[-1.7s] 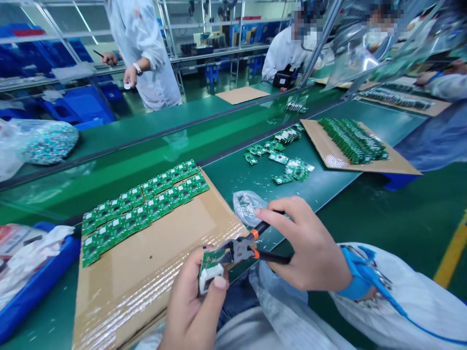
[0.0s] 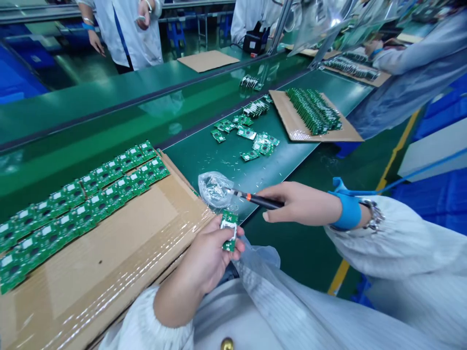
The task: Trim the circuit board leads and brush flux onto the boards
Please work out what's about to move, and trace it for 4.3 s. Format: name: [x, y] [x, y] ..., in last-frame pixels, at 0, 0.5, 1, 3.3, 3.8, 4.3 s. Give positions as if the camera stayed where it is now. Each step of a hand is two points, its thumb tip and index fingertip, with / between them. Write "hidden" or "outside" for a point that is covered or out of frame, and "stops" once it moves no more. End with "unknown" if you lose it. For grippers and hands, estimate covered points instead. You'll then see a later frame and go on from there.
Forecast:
small green circuit board: [229, 230] [179, 250] [25, 316] hidden hidden hidden
black and orange side cutters: [250, 197] [246, 181] [246, 185] [228, 180] stops
small stack of green circuit boards: [250, 83] [250, 83] [250, 83] [250, 83] [250, 83] [221, 74]
left hand: [237, 229]/[235, 223] [176, 256]/[178, 241] [41, 307]/[23, 321] unknown
right hand: [261, 214]/[255, 209] [251, 193]/[254, 176] [244, 190]/[248, 183] [228, 107]/[229, 100] [221, 97]/[222, 93] [213, 105]/[214, 102]

